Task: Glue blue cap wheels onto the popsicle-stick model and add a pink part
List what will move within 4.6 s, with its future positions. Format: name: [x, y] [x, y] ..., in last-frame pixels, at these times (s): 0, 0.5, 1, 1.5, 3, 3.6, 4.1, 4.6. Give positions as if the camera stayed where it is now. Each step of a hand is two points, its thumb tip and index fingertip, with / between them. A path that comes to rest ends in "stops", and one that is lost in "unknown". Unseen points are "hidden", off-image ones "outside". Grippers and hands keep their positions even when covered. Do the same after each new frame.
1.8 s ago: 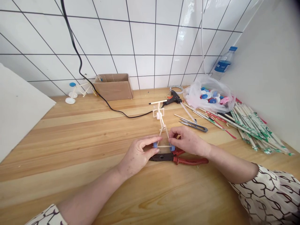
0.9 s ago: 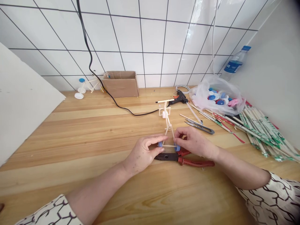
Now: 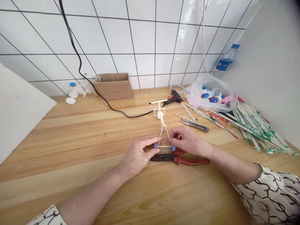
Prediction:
right hand: [172, 141]/[172, 143] [172, 141]/[173, 144] [172, 141]/[173, 144] [173, 141]/[174, 144] [179, 117]/[181, 127] [176, 101]/[178, 102] [166, 99]/[167, 99] [163, 99]/[164, 98]

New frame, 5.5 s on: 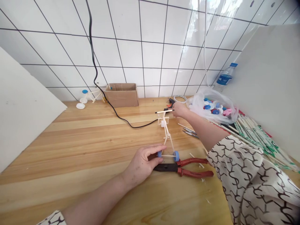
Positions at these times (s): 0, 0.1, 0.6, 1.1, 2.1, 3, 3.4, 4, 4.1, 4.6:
right hand: [168, 110]/[170, 112] [172, 114]/[174, 118] [173, 145]/[172, 146] [172, 147]/[174, 150] stops

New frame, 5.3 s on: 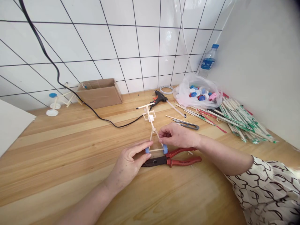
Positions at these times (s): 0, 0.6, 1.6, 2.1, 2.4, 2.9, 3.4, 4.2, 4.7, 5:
black hot glue gun: [160, 97] [160, 97] [160, 97] [160, 97] [156, 94] [155, 94] [150, 77] hidden hidden hidden
wooden stick tricycle model with blue cap wheels: [154, 129] [154, 129] [154, 130] [154, 130] [153, 130] [153, 130] [153, 130] [154, 131] [155, 150] [157, 151]
left hand: [150, 153]/[154, 144] [149, 153]/[154, 143] [149, 153]/[155, 143] [149, 154]/[155, 143] [149, 154]/[155, 144] [149, 154]/[155, 144] [149, 155]/[155, 143] [149, 155]/[154, 143] [150, 155]/[157, 149] [151, 155]/[158, 152]
right hand: [160, 141]/[163, 144] [161, 141]/[163, 144] [162, 140]/[162, 140] [160, 107]/[162, 109] [151, 102]/[152, 102] [149, 101]/[151, 101] [143, 83]/[145, 87] unknown

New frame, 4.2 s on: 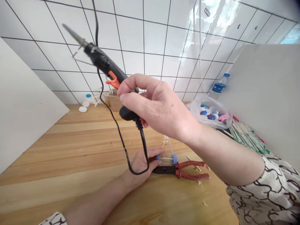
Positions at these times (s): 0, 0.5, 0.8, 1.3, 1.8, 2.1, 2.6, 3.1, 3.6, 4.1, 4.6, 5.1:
black hot glue gun: [110, 70] [99, 58] [116, 55] [160, 90] [191, 136] [201, 154] [201, 156] [198, 158] [190, 164] [187, 163] [186, 163] [185, 163]
wooden stick tricycle model with blue cap wheels: [166, 140] [167, 158] [168, 158] [167, 140] [167, 140] [165, 130] [166, 135] [166, 139] stops
left hand: [160, 161]/[166, 151] [161, 162]/[168, 157] [163, 161]/[169, 160] [164, 161]/[168, 153] [163, 161]/[167, 155] [161, 162]/[166, 152] stops
right hand: [125, 95]/[125, 97] [133, 115]/[136, 126] [143, 112]/[153, 126] [173, 109]/[176, 131] [190, 161]/[190, 155] [199, 168]/[197, 179] [199, 175]/[192, 174] [197, 176]/[190, 163] [193, 179]/[186, 170] [192, 179]/[186, 174] [191, 178]/[184, 171] [190, 179]/[185, 175]

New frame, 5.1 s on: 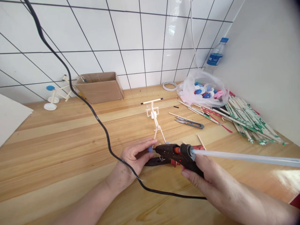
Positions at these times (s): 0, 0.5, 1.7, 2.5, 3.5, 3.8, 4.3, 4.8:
black hot glue gun: [179, 155] [179, 156] [201, 150] [191, 133] [142, 66] [147, 77] [145, 92] [145, 95]
right hand: [186, 170]/[181, 165] [187, 171]/[180, 163] [199, 173]/[197, 161] [197, 153]/[201, 162] [139, 70]/[137, 62] [145, 83]/[144, 77] [141, 89]/[140, 90] unknown

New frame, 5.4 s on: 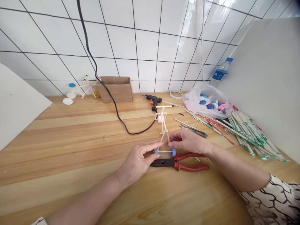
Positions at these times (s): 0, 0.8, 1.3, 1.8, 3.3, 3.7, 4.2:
right hand: [169, 146]/[169, 148] [167, 144]/[172, 146] [167, 144]/[171, 146] [166, 145]/[172, 146] [171, 144]/[171, 143] [178, 119]/[178, 119] [160, 103]/[164, 104]

